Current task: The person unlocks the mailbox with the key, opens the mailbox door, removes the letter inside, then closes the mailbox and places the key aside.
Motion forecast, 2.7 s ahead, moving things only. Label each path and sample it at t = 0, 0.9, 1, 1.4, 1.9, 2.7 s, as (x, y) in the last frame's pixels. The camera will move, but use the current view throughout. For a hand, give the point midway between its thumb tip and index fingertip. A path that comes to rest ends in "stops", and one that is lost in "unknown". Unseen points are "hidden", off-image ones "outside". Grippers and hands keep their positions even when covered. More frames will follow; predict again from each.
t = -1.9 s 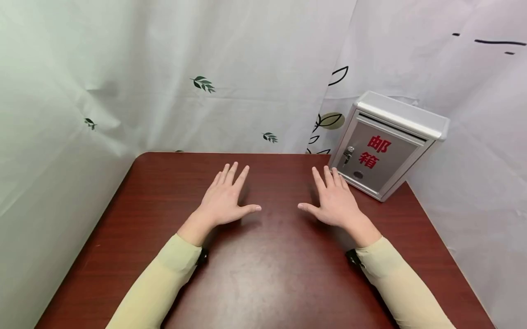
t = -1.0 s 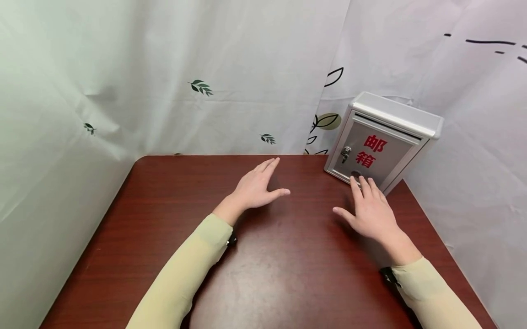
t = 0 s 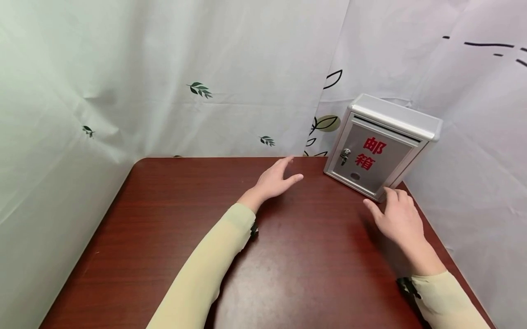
left hand: (296, 165) (308, 156) (310, 156) (312, 155) stops
right hand: (376, 196) (396, 172) (394, 172) (392, 175) stops

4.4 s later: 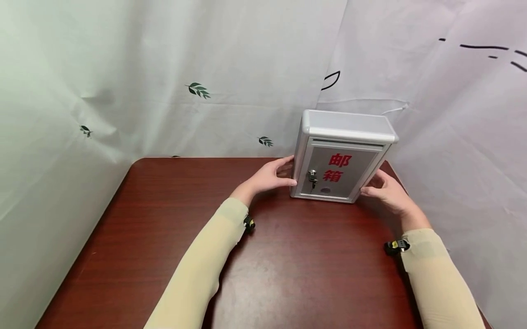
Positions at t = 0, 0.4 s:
silver metal mailbox: (342, 156) (331, 157)

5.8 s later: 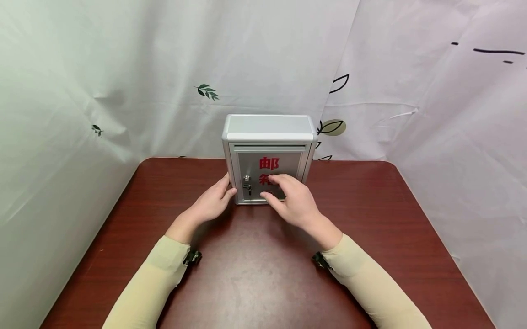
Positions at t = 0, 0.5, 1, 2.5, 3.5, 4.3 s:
bunch of black-headed keys: (248, 185) (248, 185) (247, 185) (247, 183) (246, 186) (244, 196)
right hand: (262, 187) (246, 189) (241, 188) stops

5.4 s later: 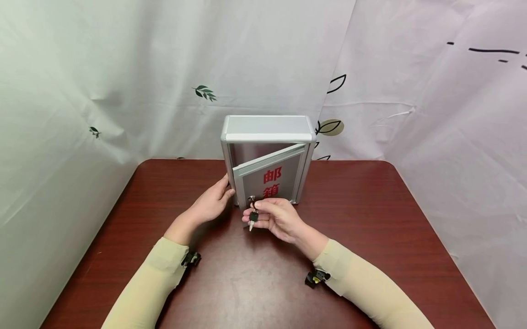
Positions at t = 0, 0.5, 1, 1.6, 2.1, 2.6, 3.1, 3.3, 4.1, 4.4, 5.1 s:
bunch of black-headed keys: (254, 216) (263, 223) (271, 229) (278, 232) (287, 235) (301, 237) (308, 236) (309, 236) (315, 236) stops
right hand: (248, 209) (256, 217) (265, 223) (272, 227) (280, 230) (294, 232) (301, 233) (304, 233) (308, 232) stops

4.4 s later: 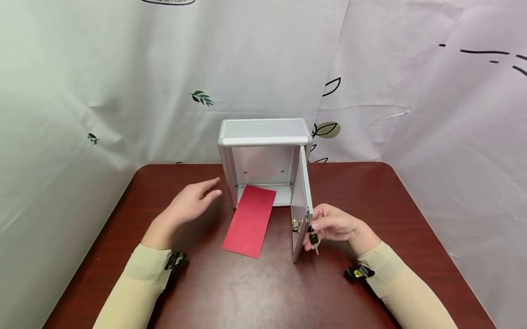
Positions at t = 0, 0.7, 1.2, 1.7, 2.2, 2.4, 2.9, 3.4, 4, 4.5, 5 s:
red envelope: (249, 221) (249, 221) (249, 222) (251, 222) (252, 222) (253, 222) (261, 220) (261, 217) (260, 213) (255, 211) (238, 206)
left hand: (215, 187) (232, 217) (236, 219) (240, 221) (244, 218) (243, 217) (245, 218) (246, 217) (243, 217) (241, 219) (225, 213)

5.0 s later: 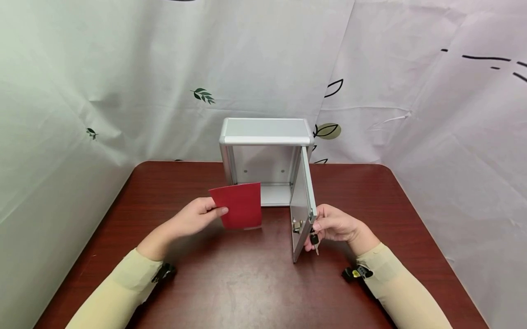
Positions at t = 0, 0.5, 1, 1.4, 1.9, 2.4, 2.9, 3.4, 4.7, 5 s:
red envelope: (239, 206) (218, 198) (199, 191) (184, 186) (168, 183) (167, 190) (169, 196) (171, 197) (165, 190) (165, 190)
left hand: (224, 212) (203, 205) (183, 199) (170, 195) (155, 190) (153, 192) (152, 199) (147, 202) (195, 175) (206, 174)

